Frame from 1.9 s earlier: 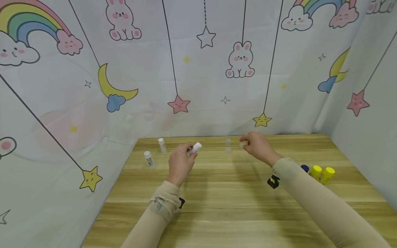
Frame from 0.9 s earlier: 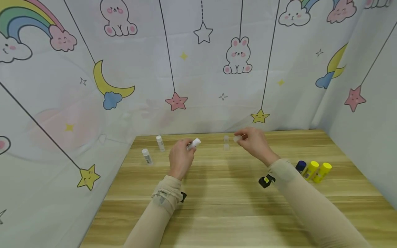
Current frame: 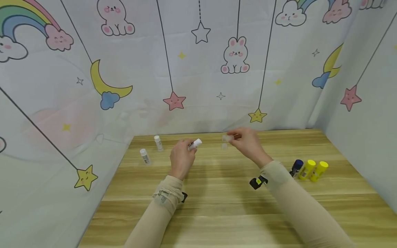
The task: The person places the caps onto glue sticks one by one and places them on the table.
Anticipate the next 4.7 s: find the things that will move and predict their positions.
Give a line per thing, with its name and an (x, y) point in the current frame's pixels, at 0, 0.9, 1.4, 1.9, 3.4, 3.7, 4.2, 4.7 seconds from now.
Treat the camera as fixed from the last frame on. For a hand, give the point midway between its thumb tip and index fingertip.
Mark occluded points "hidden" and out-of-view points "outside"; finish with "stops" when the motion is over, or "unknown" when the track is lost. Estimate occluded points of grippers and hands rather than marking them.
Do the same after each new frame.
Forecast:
white glue stick: (194, 145) (201, 147) (203, 146) (206, 147) (207, 148) (207, 148) (208, 150) (211, 149)
clear plastic cap: (229, 138) (225, 137) (223, 137) (219, 139) (214, 144) stops
left hand: (193, 145) (199, 146) (202, 146) (204, 147) (204, 148) (204, 149) stops
right hand: (224, 137) (220, 136) (219, 136) (214, 139) (209, 143) stops

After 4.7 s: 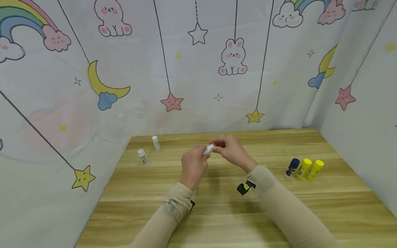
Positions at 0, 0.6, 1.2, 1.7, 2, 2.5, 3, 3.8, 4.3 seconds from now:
white glue stick: (208, 150) (208, 154) (210, 160) (222, 163) (233, 164) (252, 165) (264, 165) (277, 168) (281, 170)
clear plastic cap: (212, 147) (211, 150) (217, 154) (228, 157) (239, 157) (257, 158) (268, 158) (280, 161) (284, 162)
left hand: (205, 151) (204, 155) (198, 149) (178, 142) (167, 140) (158, 140) (149, 141) (144, 146) (142, 150)
right hand: (207, 146) (206, 150) (212, 153) (224, 155) (234, 156) (251, 157) (262, 157) (272, 160) (275, 162)

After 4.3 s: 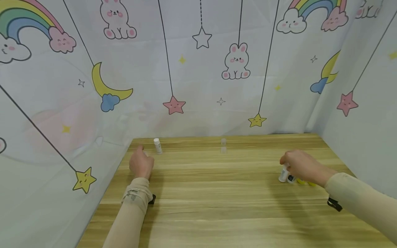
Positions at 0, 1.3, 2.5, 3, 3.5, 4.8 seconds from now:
white glue stick: (284, 174) (287, 167) stops
white glue stick: hidden (149, 156) (167, 149) (173, 149) (178, 151) (180, 155)
left hand: (143, 152) (148, 158) (166, 149) (171, 150) (176, 151) (178, 156)
right hand: (278, 166) (270, 160) (238, 147) (229, 145) (225, 143) (217, 148)

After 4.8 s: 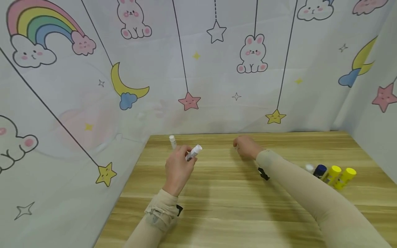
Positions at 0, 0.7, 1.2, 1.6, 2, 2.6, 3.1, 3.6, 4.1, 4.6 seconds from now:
white glue stick: (194, 153) (196, 152) (200, 149) (202, 147) (203, 146) (206, 145) (210, 145) (212, 145) (215, 146) (217, 147)
clear plastic cap: hidden (237, 146) (239, 144) (241, 143) (241, 142) (242, 139) (240, 139) (238, 139) (235, 139) (233, 141)
left hand: (191, 154) (194, 153) (198, 150) (200, 147) (201, 147) (204, 146) (208, 146) (210, 146) (213, 147) (214, 148)
right hand: (232, 146) (231, 145) (233, 145) (234, 143) (235, 142) (238, 139) (234, 139) (232, 138) (230, 138) (228, 140)

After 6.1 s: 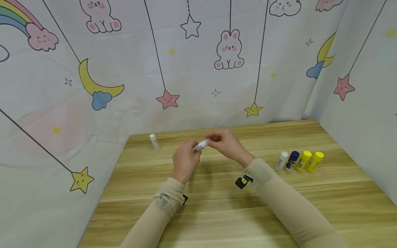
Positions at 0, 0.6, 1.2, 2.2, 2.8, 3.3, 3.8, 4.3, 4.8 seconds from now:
white glue stick: (200, 146) (200, 146) (202, 147) (205, 149) (218, 159) (231, 162) (245, 161) (255, 163) (263, 163)
clear plastic cap: (207, 141) (205, 143) (206, 143) (210, 144) (223, 152) (236, 154) (249, 153) (258, 154) (265, 154)
left hand: (197, 147) (198, 148) (199, 150) (202, 150) (189, 146) (180, 143) (171, 142) (164, 141) (156, 141)
right hand: (202, 140) (202, 141) (202, 141) (206, 142) (218, 150) (229, 153) (240, 153) (250, 154) (257, 154)

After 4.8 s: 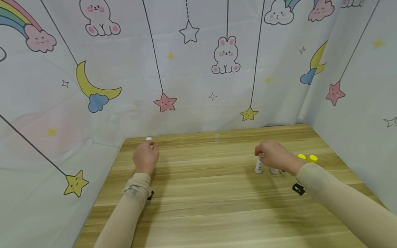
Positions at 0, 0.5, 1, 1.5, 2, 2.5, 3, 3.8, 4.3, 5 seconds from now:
white glue stick: (150, 140) (150, 140) (150, 140) (151, 143) (150, 143) (150, 144) (149, 144) (157, 141) (165, 142) (165, 145)
left hand: (153, 144) (149, 145) (145, 143) (147, 143) (150, 143) (150, 143) (150, 143) (159, 141) (167, 142) (169, 146)
right hand: (253, 156) (258, 157) (260, 159) (259, 158) (253, 151) (241, 147) (231, 145) (218, 138) (214, 134) (209, 136)

